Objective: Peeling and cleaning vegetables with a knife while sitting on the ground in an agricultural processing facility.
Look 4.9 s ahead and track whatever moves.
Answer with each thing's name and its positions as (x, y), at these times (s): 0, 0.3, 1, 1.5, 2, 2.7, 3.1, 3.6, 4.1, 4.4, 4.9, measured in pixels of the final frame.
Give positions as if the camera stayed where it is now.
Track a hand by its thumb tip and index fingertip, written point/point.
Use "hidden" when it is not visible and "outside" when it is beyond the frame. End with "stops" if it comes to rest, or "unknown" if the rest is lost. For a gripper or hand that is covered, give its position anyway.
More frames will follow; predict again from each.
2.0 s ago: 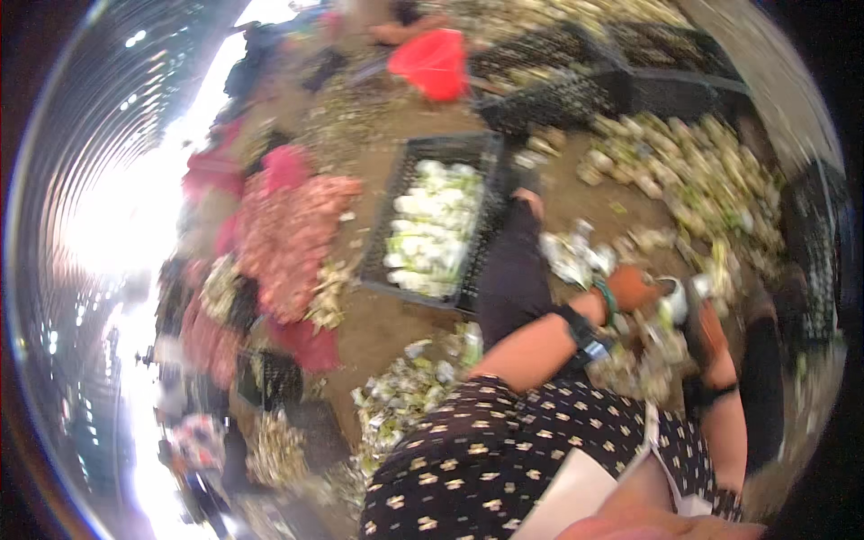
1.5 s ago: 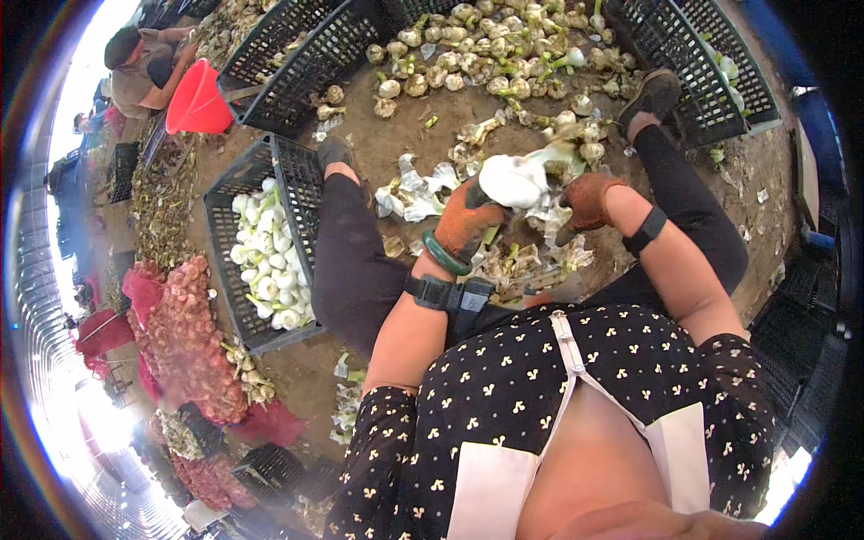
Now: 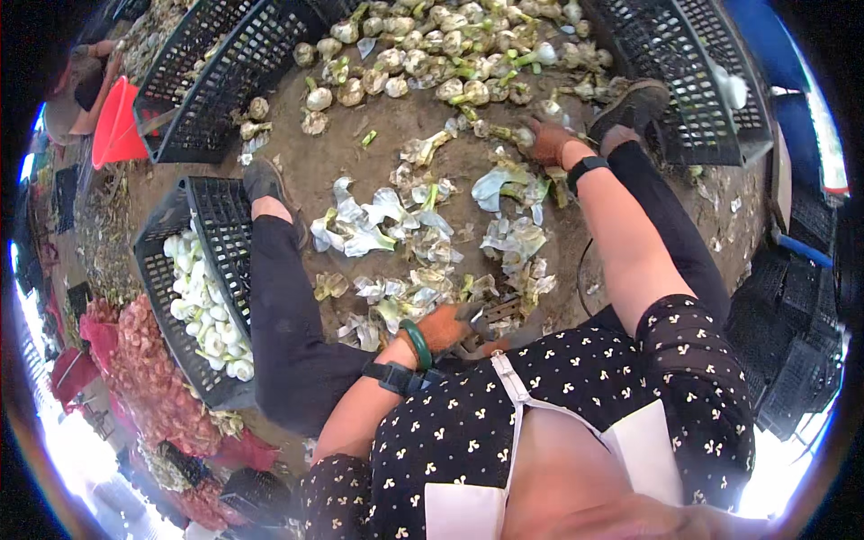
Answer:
small knife: (471, 319) (440, 259) (445, 253) hidden hidden hidden hidden hidden (465, 261) (446, 259) (465, 258)
garlic bulb with stalk: (524, 136) (511, 148) (496, 252) (488, 273) (489, 251) (480, 284) (465, 275) (416, 269) (780, 109) (780, 109) hidden
garlic bulb with stalk: hidden hidden hidden hidden hidden (552, 174) (552, 174) (552, 174) (552, 174) (557, 152) (570, 165)
left hand: (474, 326)/(480, 309) (445, 269)/(448, 254) (443, 268)/(449, 249) (434, 268)/(434, 250) (355, 243)/(355, 234) (448, 293)/(447, 271) (468, 297)/(435, 247) (418, 285)/(427, 251) (464, 285)/(463, 263) (459, 280)/(461, 259) (465, 272)/(458, 254)
right hand: (529, 145)/(522, 111) (509, 170)/(512, 135) (488, 295)/(479, 221) (502, 247)/(448, 265) (504, 223)/(473, 247) (474, 317)/(457, 279) (471, 263)/(459, 257) (492, 280)/(475, 214) (695, 104)/(667, 69) (557, 166)/(556, 133) (540, 155)/(543, 130)

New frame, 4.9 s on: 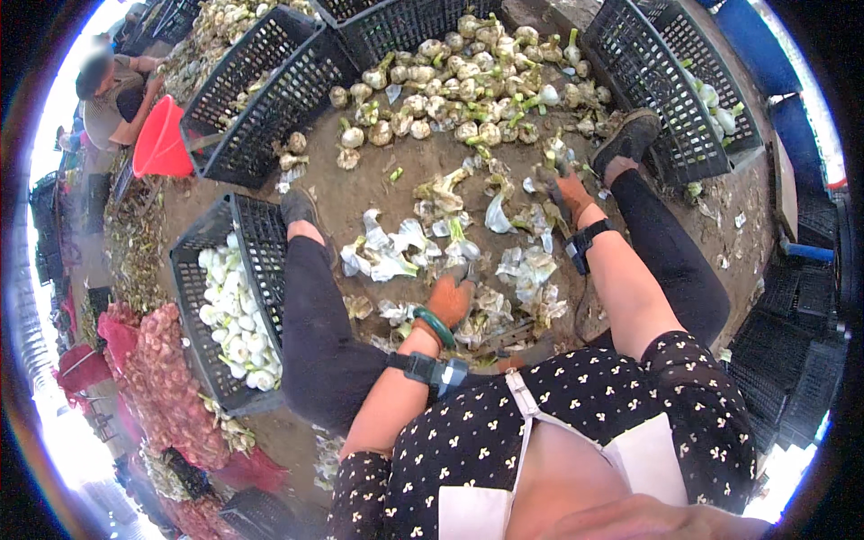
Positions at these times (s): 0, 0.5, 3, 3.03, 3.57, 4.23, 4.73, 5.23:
small knife: (467, 273) (463, 273) hidden hidden hidden hidden hidden (425, 335)
garlic bulb with stalk: (555, 190) (491, 271) (479, 296) (476, 293) (452, 286) (456, 266) (435, 279) (472, 273)
left hand: (467, 283)/(462, 271) (459, 280)/(466, 267) (438, 292)/(431, 274) (430, 287)/(422, 269) (450, 313)/(457, 295) (460, 298)/(434, 261) (425, 287)/(417, 270) (428, 298)/(437, 271)
right hand: (529, 184)/(530, 164) (496, 288)/(482, 244) (495, 269)/(490, 259) (491, 270)/(486, 262) (488, 236)/(488, 221) (473, 241)/(465, 226) (470, 268)/(481, 244) (467, 293)/(475, 241)

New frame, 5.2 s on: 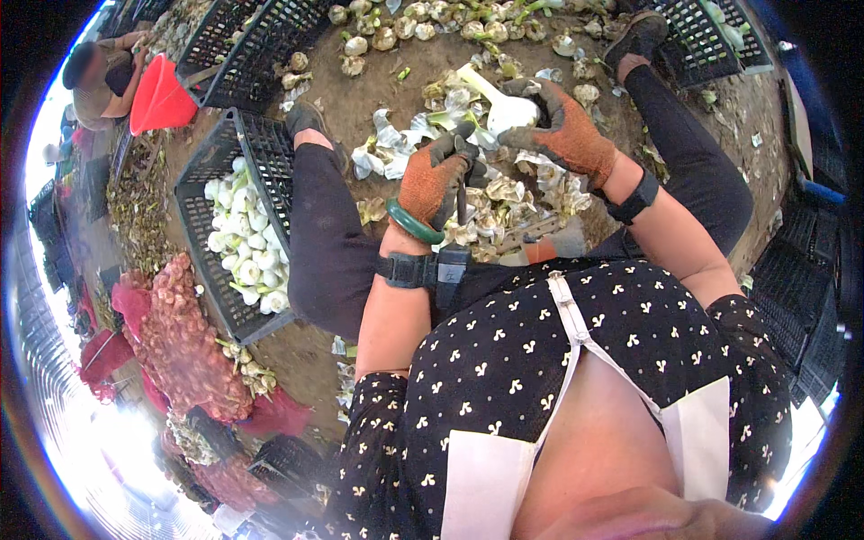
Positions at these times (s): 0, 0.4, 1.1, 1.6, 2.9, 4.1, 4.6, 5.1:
small knife: (462, 200) (459, 212) (465, 213) (472, 212) hidden (471, 216) (474, 219) (478, 223)
garlic bulb with stalk: (513, 116) (515, 150) (511, 149) (509, 138) (503, 142) (465, 141) stops
left hand: (465, 150)/(472, 128) (483, 157)/(490, 162) (474, 167)/(478, 155) (486, 165)/(495, 154) (434, 161)/(416, 142) (468, 164)/(479, 154) (475, 162)/(468, 147) (470, 163)/(477, 159)
right hand: (510, 140)/(512, 89) (521, 178)/(496, 127) (520, 163)/(501, 105) (525, 143)/(509, 103) (505, 108)/(475, 125) (517, 88)/(514, 84) (485, 144)/(484, 105) (495, 130)/(502, 107)

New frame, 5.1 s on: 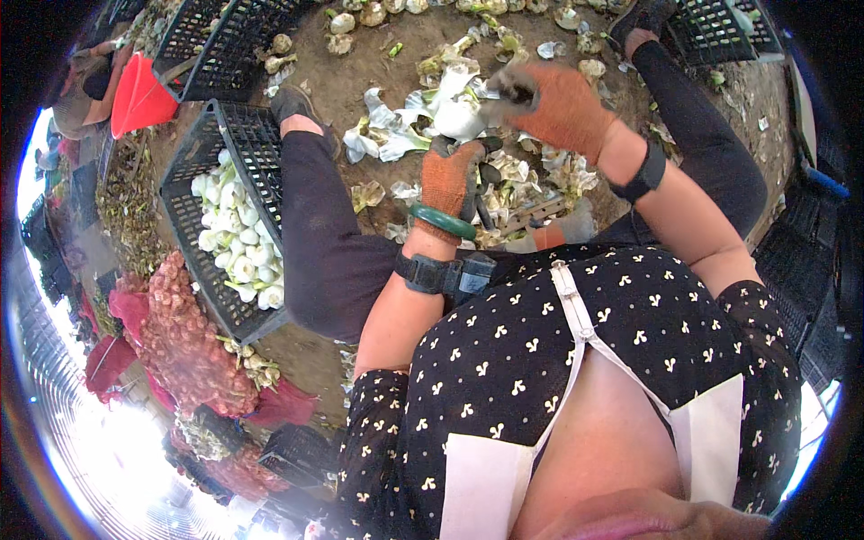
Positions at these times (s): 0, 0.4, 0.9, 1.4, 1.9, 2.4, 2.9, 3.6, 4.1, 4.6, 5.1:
small knife: (482, 209) (482, 214) (483, 218) (479, 216) hidden hidden hidden (507, 155) (504, 145) (463, 162) (473, 112)
garlic bulb with stalk: (459, 117) (466, 124) (469, 126) (467, 126) (498, 146) (467, 137) (467, 129) hidden hidden hidden hidden
garlic bulb with stalk: (567, 18) (567, 18) (567, 18) (567, 18) (567, 18) (567, 18) (567, 18) (567, 18) (567, 18) (542, 24) (508, 64)
left hand: (472, 145)/(480, 140) (481, 158)/(478, 138) (484, 156)/(486, 140) (478, 158)/(482, 140) (500, 161)/(493, 130) (474, 161)/(471, 123) (474, 147)/(453, 116) (519, 165)/(515, 157) (514, 146)/(518, 146) (469, 170)/(471, 160) (474, 119)/(473, 101)
right hand: (500, 110)/(507, 84) (527, 79)/(531, 51) (539, 81)/(543, 58) (507, 117)/(509, 78) (503, 127)/(488, 112) (529, 80)/(528, 57) (501, 57)/(475, 45) (664, 7)/outside (582, 74)/(578, 59) (541, 42)/(537, 15) (514, 77)/(505, 35)

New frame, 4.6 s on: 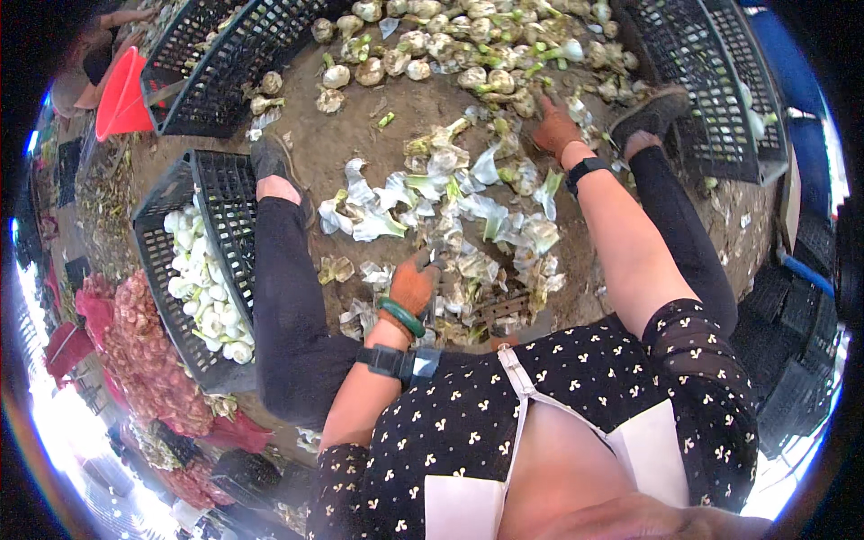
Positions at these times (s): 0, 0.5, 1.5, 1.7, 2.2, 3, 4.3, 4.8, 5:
small knife: (432, 256) (451, 228) (448, 232) hidden hidden hidden (454, 265) (453, 236) (444, 245)
garlic bulb with stalk: (544, 105) (500, 163) (500, 219) (495, 231) (507, 243) (467, 260) (745, 97) hidden hidden
garlic bulb with green stalk: hidden hidden hidden hidden hidden hidden (520, 173) (478, 234) (472, 245)
left hand: (437, 268)/(441, 255) (450, 239)/(454, 213) (458, 243)/(464, 228) (449, 260)/(448, 245) (385, 226)/(381, 215) (446, 256)/(430, 222) (456, 275)/(467, 254) (449, 242)/(454, 230) (445, 247)/(450, 237)
right hand: (538, 130)/(542, 98) (501, 185)/(503, 137) (488, 259)/(496, 207) (490, 261)/(479, 219) (510, 214)/(461, 231) (470, 282)/(466, 258) (536, 193)/(527, 154) (479, 257)/(478, 191) (475, 265)/(467, 210)

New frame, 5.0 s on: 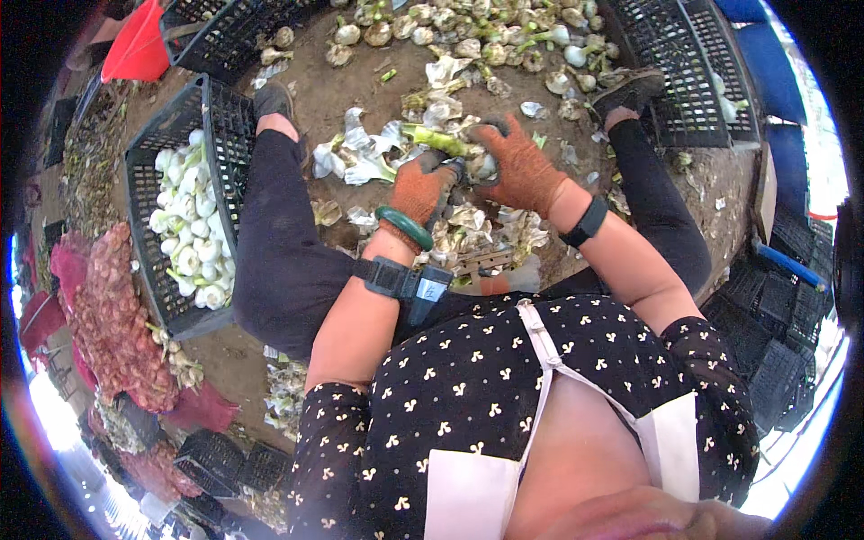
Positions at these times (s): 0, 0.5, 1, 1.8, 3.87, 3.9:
small knife: (452, 167) hidden hidden hidden (487, 149) (488, 144)
garlic bulb with green stalk: (481, 162) (489, 150) (486, 127) (485, 165) (614, 36) (619, 27)
left hand: (454, 166)/(458, 162) (446, 159)/(448, 155) (437, 133)/(432, 123) (450, 145)/(429, 118) (494, 175)/(491, 144) (495, 173)/(493, 140)
right hand: (481, 190)/(475, 133) (489, 185)/(485, 114) (477, 135)/(463, 114) (488, 157)/(466, 140) (604, 41)/(614, 32) (609, 35)/(622, 26)

